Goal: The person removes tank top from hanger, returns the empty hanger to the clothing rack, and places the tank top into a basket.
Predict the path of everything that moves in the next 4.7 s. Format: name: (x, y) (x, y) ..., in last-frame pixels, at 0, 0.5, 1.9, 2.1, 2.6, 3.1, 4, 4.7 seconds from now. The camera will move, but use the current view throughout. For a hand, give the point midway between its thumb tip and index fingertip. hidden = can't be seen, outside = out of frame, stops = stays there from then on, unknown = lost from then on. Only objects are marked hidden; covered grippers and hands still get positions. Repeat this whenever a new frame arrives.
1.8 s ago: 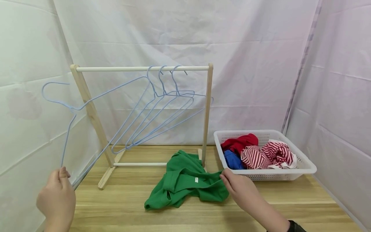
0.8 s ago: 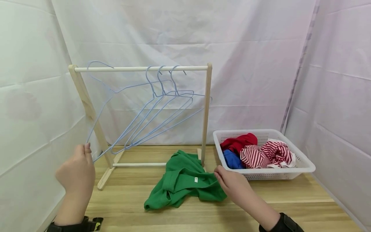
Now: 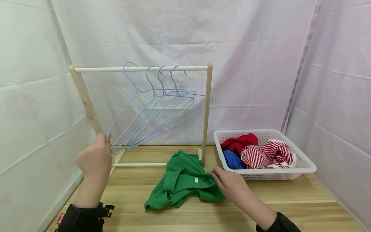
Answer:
left hand: (103, 141) (110, 141) (109, 153) (110, 156) (125, 161) (140, 164) (154, 172) (165, 184)
right hand: (212, 177) (212, 179) (205, 178) (202, 178) (192, 181) (189, 185) (189, 188) (191, 185)

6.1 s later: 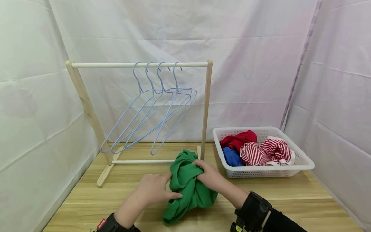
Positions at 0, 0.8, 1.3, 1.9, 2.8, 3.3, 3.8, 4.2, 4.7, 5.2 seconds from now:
green tank top: (189, 186) (199, 177) (211, 165) (232, 145) (253, 124) (259, 117) (265, 112) (262, 119) (260, 129) (259, 140)
left hand: (178, 188) (182, 191) (186, 176) (187, 171) (183, 172) (183, 173) stops
right hand: (193, 174) (204, 160) (221, 147) (248, 128) (271, 109) (277, 99) (283, 96) (280, 105) (275, 117) (266, 132)

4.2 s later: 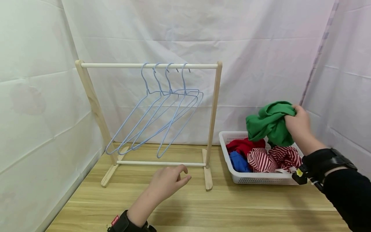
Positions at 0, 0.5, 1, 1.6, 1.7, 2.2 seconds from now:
green tank top: (272, 124) (270, 134) (268, 146) (266, 146) (266, 146) (266, 143)
right hand: (292, 109) (286, 122) (276, 137) (274, 149) (274, 150) unknown

